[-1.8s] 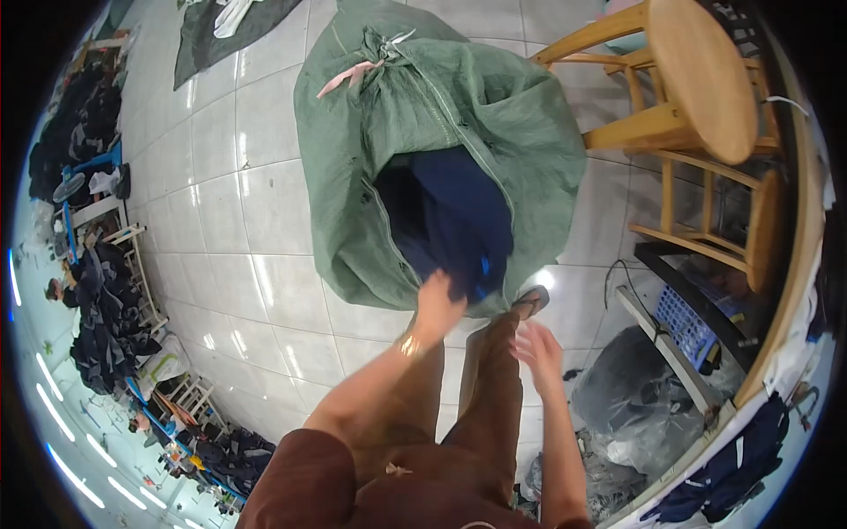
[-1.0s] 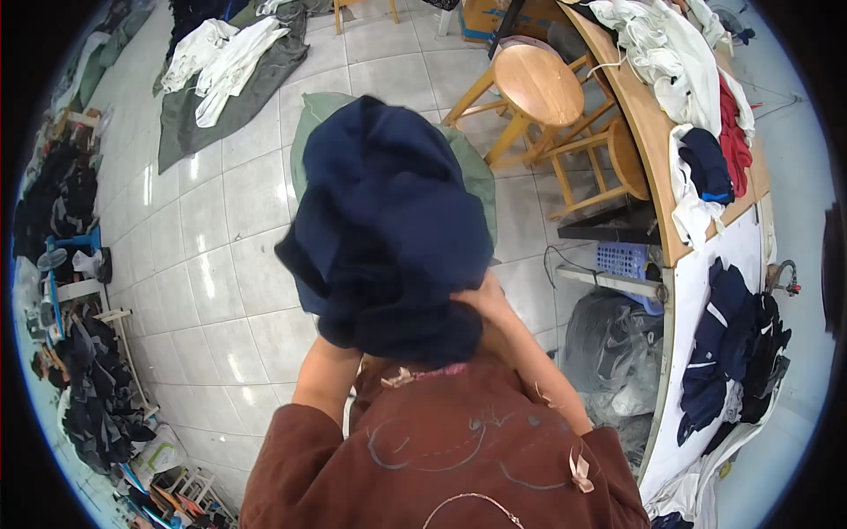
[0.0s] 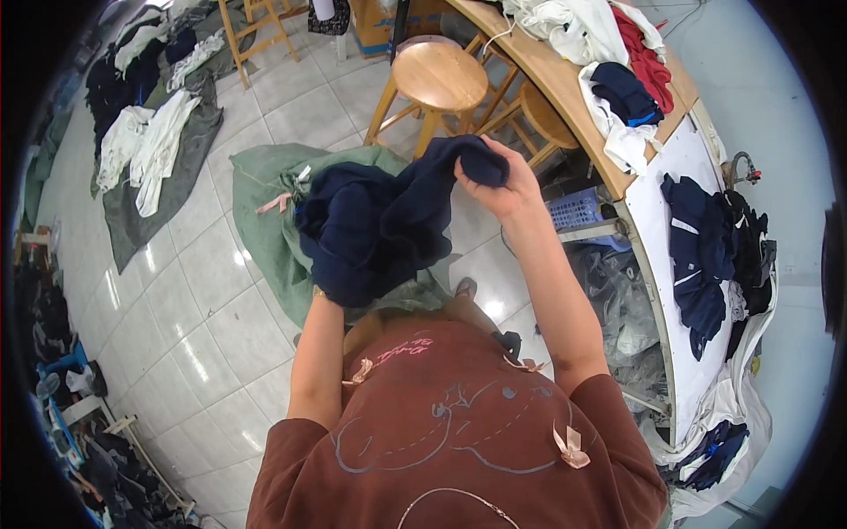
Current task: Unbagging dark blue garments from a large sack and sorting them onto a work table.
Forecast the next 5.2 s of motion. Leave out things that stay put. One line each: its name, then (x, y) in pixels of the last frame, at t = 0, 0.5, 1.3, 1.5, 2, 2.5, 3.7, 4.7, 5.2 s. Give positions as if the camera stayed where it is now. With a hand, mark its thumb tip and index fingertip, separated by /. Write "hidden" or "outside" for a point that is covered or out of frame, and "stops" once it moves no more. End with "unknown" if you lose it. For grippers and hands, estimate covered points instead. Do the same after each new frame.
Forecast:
dark blue garment: (421, 198) (423, 156) (561, 190) (592, 197) (650, 216) (738, 236) hidden hidden hidden
dark blue garment: (351, 238) (349, 211) (403, 148) (437, 149) (513, 178) (490, 174) (555, 190) (534, 192) (544, 176)
left hand: (383, 218)/(364, 193) (408, 188)/(392, 154) (446, 154)/(445, 139) (468, 170)/(466, 156) (526, 165)/(521, 156) (514, 150)/(502, 142) (501, 228)/(493, 218) (526, 210)/(493, 107) (498, 204)/(441, 123)
right hand: (483, 139)/(470, 138) (475, 101)/(464, 88) (621, 177)/(610, 177) (652, 183)/(638, 177) (728, 205)/(722, 198) (652, 197)/(650, 176) (604, 145)/(610, 104) (592, 203)/(594, 183) (622, 162)/(616, 151)

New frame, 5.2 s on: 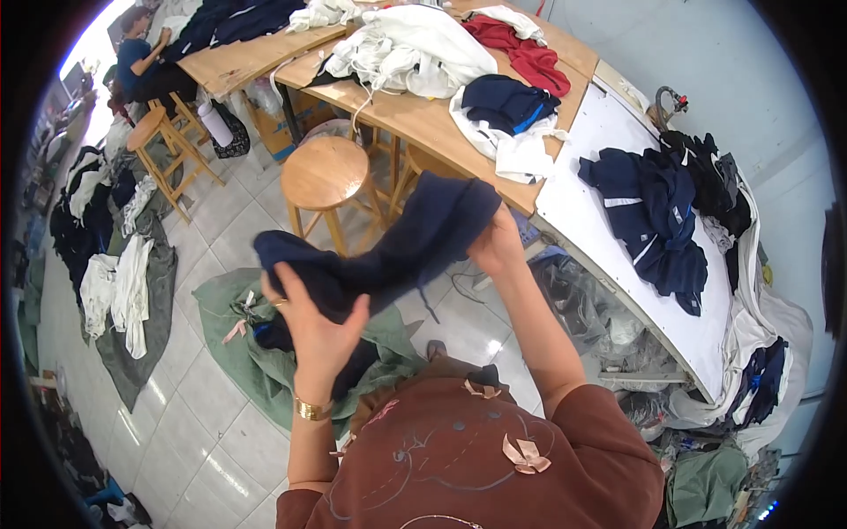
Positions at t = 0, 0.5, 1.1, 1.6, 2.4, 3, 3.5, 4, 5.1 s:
dark blue garment: (390, 258) (399, 276) (332, 309) (316, 309) (351, 283) (336, 333) (340, 332) (340, 341) (338, 342)
left hand: (357, 302)/(272, 261) (401, 259)/(373, 216) (311, 269)/(322, 267) (278, 273)/(283, 266) (376, 338)/(341, 290) (322, 302)/(319, 284) (319, 308)/(322, 299) (321, 307)/(327, 311) (325, 313)/(329, 298)
right hand: (484, 194)/(472, 186) (422, 212)/(405, 200) (377, 237)/(355, 234) (359, 238)/(328, 246) (354, 230)/(332, 237) (336, 262)/(328, 259) (339, 273)/(332, 270) (339, 281)/(332, 276) (345, 281)/(341, 266)

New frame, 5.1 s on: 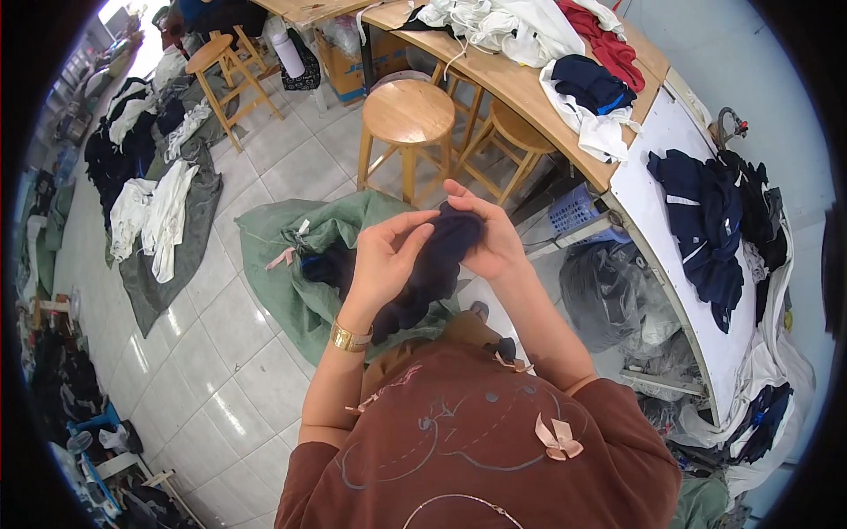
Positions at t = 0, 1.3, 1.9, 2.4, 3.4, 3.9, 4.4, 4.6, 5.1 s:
dark blue garment: (434, 262) (429, 297) outside hidden hidden hidden hidden hidden hidden
dark blue garment: hidden hidden hidden hidden (379, 289) (347, 268) (351, 304) (371, 313) (417, 233)
dark blue garment: hidden hidden hidden hidden hidden (379, 291) (386, 341) (377, 372) (412, 339)
left hand: (429, 228)/(434, 215) (405, 270)/(405, 262) (389, 385)/(395, 391) (406, 356)/(409, 353) (362, 326)/(333, 321) (363, 296)/(357, 291) (312, 285)/(334, 267) (332, 290)/(360, 273) (369, 298)/(412, 288)
right hand: (456, 200)/(450, 186) (440, 290)/(432, 283) outside (381, 189)/(371, 192) (392, 268)/(393, 270) (352, 224)/(343, 237) (352, 271)/(344, 243) (357, 246)/(354, 251) (460, 142)/(440, 133)

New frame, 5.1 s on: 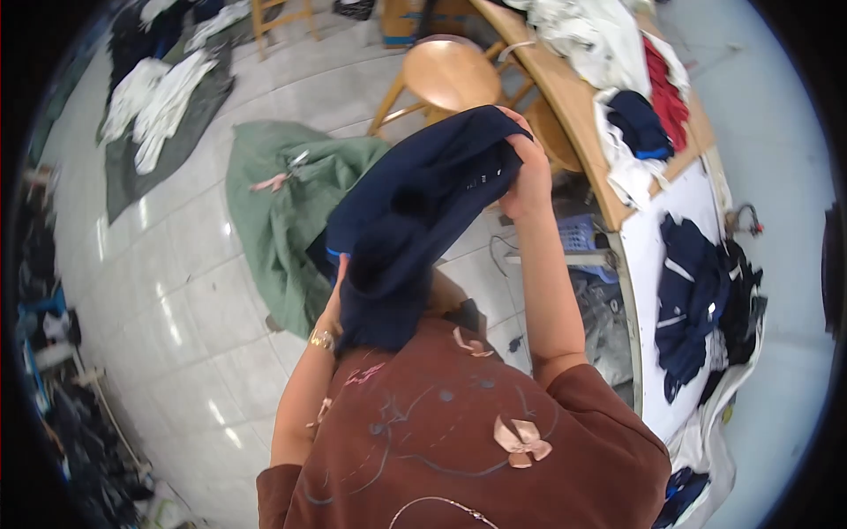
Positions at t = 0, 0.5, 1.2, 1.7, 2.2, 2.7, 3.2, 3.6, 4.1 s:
dark blue garment: (423, 205) (570, 209) (645, 242) hidden hidden hidden hidden hidden hidden
dark blue garment: (377, 311) (425, 282) (493, 295) (500, 283) (550, 191) (512, 238) (517, 197) (582, 183) (651, 234)
left hand: (346, 254)/(394, 257) (416, 267)/(424, 277) (475, 296)/(464, 289) (485, 272)/(485, 266) (518, 157)/(518, 141) (498, 191)/(502, 196) (483, 164)/(511, 159) (471, 165)/(481, 180) (518, 268)/(516, 255)
right hand: (510, 130)/(492, 111) (669, 210)/(657, 178) (733, 242)/(728, 220) unknown

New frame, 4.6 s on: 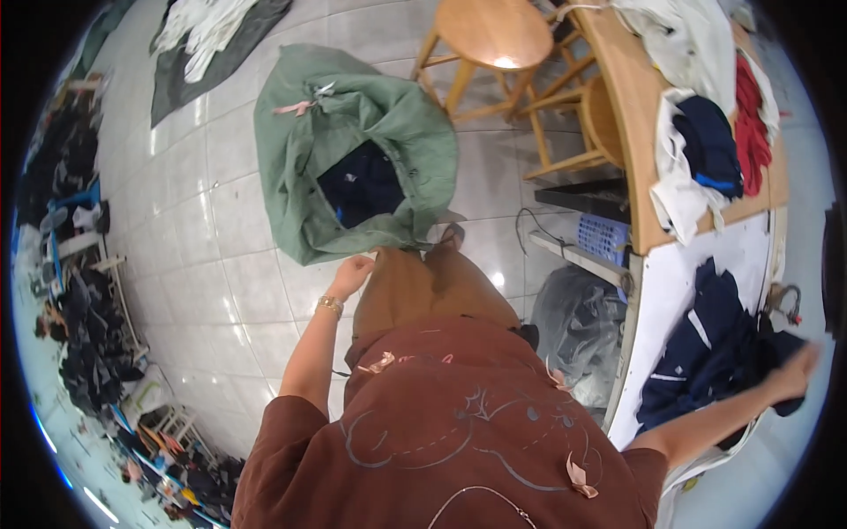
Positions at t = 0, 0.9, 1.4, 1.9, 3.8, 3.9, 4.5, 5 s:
dark blue garment: hidden (374, 188) (375, 167) (325, 192) (417, 262) (393, 272) (381, 195) (318, 185)
dark blue garment: hidden hidden (358, 173) (279, 176) (362, 254) (344, 256) (349, 218) (308, 205)
left hand: (372, 265)/(370, 264) (375, 274)/(382, 274) (353, 254)/(384, 264) (317, 200)/(321, 190) (356, 284)/(365, 267) (322, 283)/(338, 272) (324, 226)/(348, 214) (280, 192)/(312, 182)
right hand: (804, 351)/(811, 343) (372, 186)/(361, 161) (383, 171)/(386, 156) (341, 248)/(361, 202) (437, 264)/(430, 239) (406, 267)/(398, 244) (373, 137)/(349, 145) (340, 174)/(374, 113)

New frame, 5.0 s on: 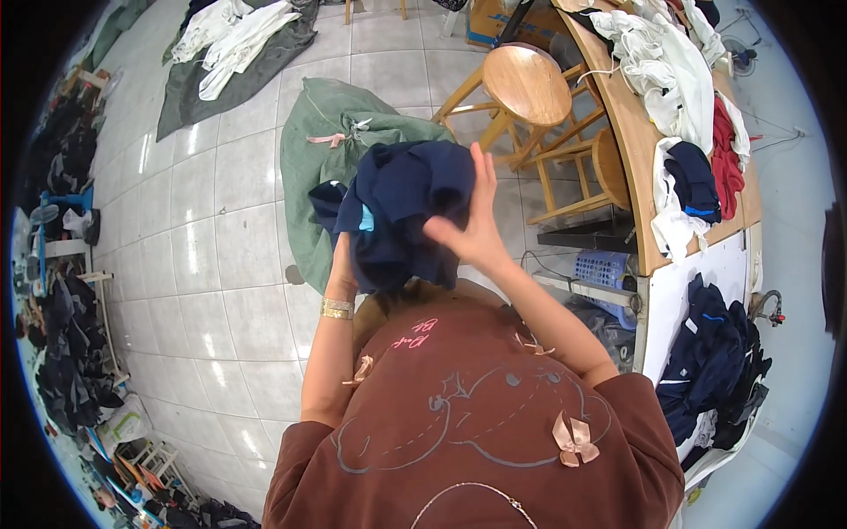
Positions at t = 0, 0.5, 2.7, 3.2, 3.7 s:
dark blue garment: (417, 205) (448, 202) (629, 275) (711, 351) (711, 351)
dark blue garment: (371, 231) (336, 210) (345, 190) (325, 169) (362, 169)
left hand: (346, 215)/(374, 210) (301, 193)/(327, 188) (306, 135)/(298, 142) (269, 128)/(308, 115) (300, 154)/(330, 146)
right hand: (453, 195)/(474, 149) (501, 152)/(472, 153) (754, 340)/(766, 322) (529, 188)/(547, 142) (414, 168)/(421, 129)

